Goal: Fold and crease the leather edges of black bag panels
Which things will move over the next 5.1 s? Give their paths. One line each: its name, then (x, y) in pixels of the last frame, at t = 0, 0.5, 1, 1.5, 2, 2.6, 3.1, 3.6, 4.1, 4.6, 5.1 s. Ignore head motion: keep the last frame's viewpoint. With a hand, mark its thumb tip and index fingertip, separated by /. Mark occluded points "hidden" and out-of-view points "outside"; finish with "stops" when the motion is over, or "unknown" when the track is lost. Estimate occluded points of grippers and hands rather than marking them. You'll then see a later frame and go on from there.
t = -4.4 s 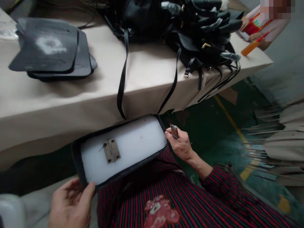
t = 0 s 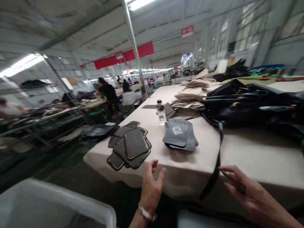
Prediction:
black leather bag body on a white form: (209, 220) (209, 220) (209, 220) outside outside outside outside outside outside outside outside
flat wooden creasing tool with gray tape: (235, 183) (269, 208) outside outside outside outside outside outside outside outside outside
dark gray panel with yellow glued edge: (136, 143) (132, 141) (126, 154) outside outside outside outside outside outside outside outside
left hand: (159, 170)/(154, 163) (130, 142)/(128, 143) (146, 161)/(144, 153) outside outside outside outside outside outside outside outside
right hand: (223, 185)/(219, 175) (141, 146)/(144, 146) unknown

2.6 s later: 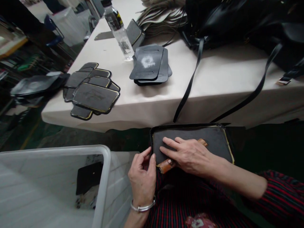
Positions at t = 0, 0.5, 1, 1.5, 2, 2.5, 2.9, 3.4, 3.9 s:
black leather bag body on a white form: (189, 148) (187, 147) (188, 146) (196, 149) (196, 151) (194, 150) (194, 146) (193, 148) (196, 149)
flat wooden creasing tool with gray tape: (181, 156) (174, 158) (173, 156) (261, 156) (251, 161) (252, 161) (247, 161) (253, 159) (264, 163)
dark gray panel with yellow glued edge: (191, 147) (186, 144) (190, 144) (223, 151) (229, 156) (227, 154) (221, 148) (222, 150) (214, 149)
left hand: (155, 156)/(150, 148) (152, 155)/(154, 147) (153, 152)/(153, 144) (206, 142)/(204, 129) (234, 137)/(227, 131) (231, 137)/(227, 128) (225, 156)/(227, 132) (222, 158)/(235, 145) (231, 173)/(238, 152)
right hand: (174, 157)/(163, 150) (168, 162)/(160, 153) (170, 161)/(164, 150) (242, 149)/(234, 137) (241, 152)/(235, 155) (244, 153)/(237, 157) (238, 154)/(238, 162) (246, 152)/(239, 156) (245, 155)/(239, 156)

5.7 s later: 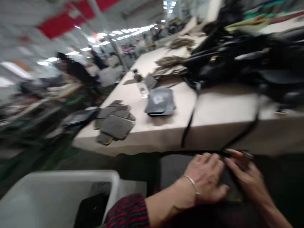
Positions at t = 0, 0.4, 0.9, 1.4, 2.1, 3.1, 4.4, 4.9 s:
flat wooden creasing tool with gray tape: hidden (236, 152) (210, 162) (228, 159) (232, 163) (221, 162) hidden hidden
left hand: (236, 193)/(225, 170) (187, 161)/(184, 151) (168, 155)/(174, 153) (179, 170)/(185, 156) (199, 167)/(205, 154) (177, 168)/(180, 155) unknown

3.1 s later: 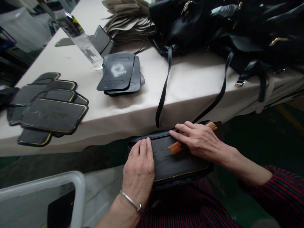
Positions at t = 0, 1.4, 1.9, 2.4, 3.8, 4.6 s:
black leather bag body on a white form: (169, 160) hidden hidden (166, 161) (166, 169) (160, 164)
flat wooden creasing tool with gray tape: (191, 139) hidden hidden (198, 180) (231, 168) (233, 171)
dark gray panel with yellow glued edge: (170, 158) hidden hidden (165, 158) (166, 167) (161, 163)

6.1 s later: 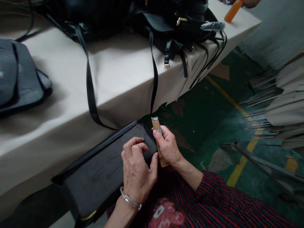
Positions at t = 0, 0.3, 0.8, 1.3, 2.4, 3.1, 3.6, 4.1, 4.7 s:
black leather bag body on a white form: (105, 174) (105, 170) (112, 169) (114, 169) (117, 170) (117, 163) (119, 156) (120, 149) (133, 156)
flat wooden creasing tool with gray tape: (160, 141) (153, 133) (180, 122) (161, 116) (135, 118) (151, 113) (148, 111) (145, 108) (121, 100)
dark gray panel with yellow glued edge: (106, 172) (106, 168) (112, 166) (114, 167) (120, 166) (119, 161) (118, 156) (117, 152) (132, 156)
left hand: (153, 152)/(149, 149) (151, 163)/(153, 155) (164, 168)/(161, 155) (159, 161)/(160, 152) (136, 129)/(140, 125) (133, 138)/(139, 123) unknown
right hand: (154, 130)/(152, 130) (147, 124)/(150, 128) (181, 113)/(179, 112) (157, 112)/(155, 111) (133, 121)/(129, 123) (147, 117)/(145, 117) unknown

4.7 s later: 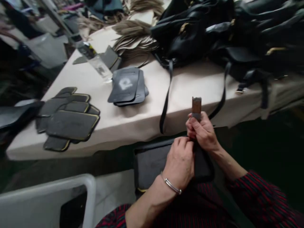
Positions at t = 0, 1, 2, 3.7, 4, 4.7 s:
black leather bag body on a white form: (171, 165) (175, 166) (177, 163) (183, 141) (173, 154) (179, 154)
flat wooden creasing tool with gray tape: (196, 118) (131, 153) (137, 129) hidden (131, 204) (129, 200)
dark gray panel with yellow glued edge: (170, 164) (175, 165) (177, 162) (184, 143) (173, 153) (179, 153)
left hand: (191, 153)/(194, 146) (123, 153)/(126, 155) (124, 151)/(133, 148) unknown
right hand: (192, 120)/(192, 120) (134, 152)/(130, 152) (130, 137)/(136, 140) unknown

